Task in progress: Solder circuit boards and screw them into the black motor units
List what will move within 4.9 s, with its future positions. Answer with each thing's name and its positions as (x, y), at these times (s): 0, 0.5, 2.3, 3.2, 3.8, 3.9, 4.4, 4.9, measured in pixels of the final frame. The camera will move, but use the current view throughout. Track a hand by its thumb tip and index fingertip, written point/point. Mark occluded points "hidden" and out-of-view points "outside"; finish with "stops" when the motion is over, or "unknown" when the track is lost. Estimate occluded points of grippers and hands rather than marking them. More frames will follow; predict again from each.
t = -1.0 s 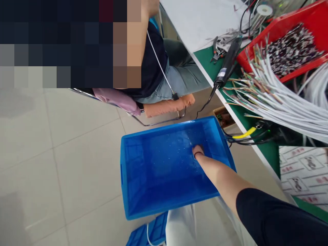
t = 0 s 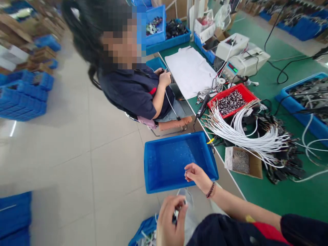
small green circuit board with red wire: hidden (204, 208) hidden (215, 179) (196, 183) (195, 183) (196, 179) (200, 177)
right hand: (181, 170)/(183, 171) (230, 201)/(229, 206) (213, 107)/(212, 106) (231, 164)/(218, 158) (210, 156)/(212, 152) (210, 156)/(212, 153) (211, 154)/(213, 151) unknown

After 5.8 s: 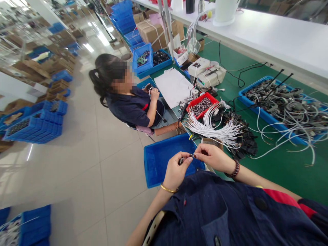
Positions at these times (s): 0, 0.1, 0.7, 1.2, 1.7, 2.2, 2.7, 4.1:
small green circuit board with red wire: (182, 161) (184, 161) (182, 174) stops
small metal nut: (194, 156) (195, 157) (199, 151) (201, 151) (199, 151) (192, 158) (192, 157) hidden
left hand: (192, 157)/(191, 158) (194, 160)/(193, 160) (191, 158)/(189, 160) (191, 158)/(189, 159) (190, 158)/(189, 160) (191, 160)/(189, 162) (193, 160)/(190, 162) (187, 157)/(184, 161)
right hand: (193, 156)/(197, 158) (192, 159)/(198, 160) (197, 150)/(200, 152) (200, 151)/(199, 153) (199, 149)/(199, 149) (190, 157)/(191, 157) (191, 157)/(194, 157) (192, 159)/(185, 157)

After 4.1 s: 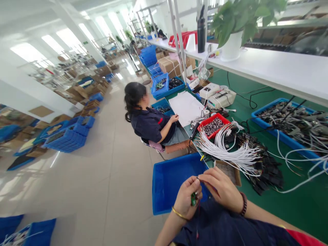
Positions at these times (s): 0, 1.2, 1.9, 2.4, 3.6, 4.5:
small green circuit board with red wire: (194, 198) (200, 184) hidden hidden hidden hidden

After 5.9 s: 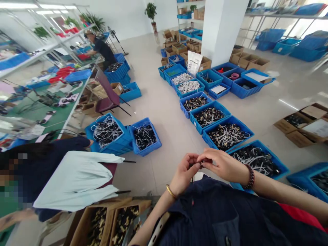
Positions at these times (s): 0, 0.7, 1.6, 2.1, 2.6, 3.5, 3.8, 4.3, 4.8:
small green circuit board with red wire: (197, 164) (166, 107) (147, 73) (133, 68) (119, 65) (90, 82) (64, 97) (29, 114) (13, 114)
small metal nut: hidden (168, 97) hidden hidden hidden (85, 72) (61, 91) hidden hidden
left hand: (201, 163)/(200, 159) (167, 103)/(166, 105) (147, 74)/(150, 75) (134, 68)/(136, 70) (119, 64)/(122, 66) (90, 80)/(89, 84) (64, 96)/(61, 98) (31, 114)/(30, 115) (16, 114)/(15, 114)
right hand: (201, 163)/(198, 164) (168, 96)/(166, 98) (146, 69)/(147, 73) (132, 63)/(133, 67) (119, 62)/(120, 65) (83, 71)/(85, 74) (62, 91)/(60, 91) (28, 109)/(30, 110) (13, 111)/(13, 112)

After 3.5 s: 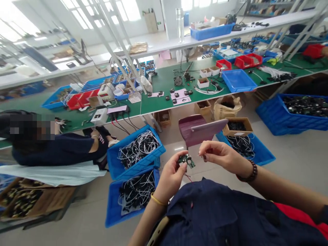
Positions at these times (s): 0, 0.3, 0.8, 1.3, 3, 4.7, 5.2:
small green circuit board with red wire: (187, 161) (150, 127) (141, 99) (153, 82) (136, 90) hidden hidden
small metal nut: (204, 158) (156, 122) hidden hidden hidden hidden hidden
left hand: (188, 163)/(188, 153) (148, 129)/(152, 122) (140, 101)/(144, 98) (153, 84)/(156, 82) (138, 91)/(139, 88) unknown
right hand: (201, 157)/(200, 156) (157, 122)/(154, 121) (143, 97)/(143, 98) (154, 81)/(154, 82) (149, 89)/(147, 90) (163, 69)/(163, 70) (175, 82)/(174, 84)

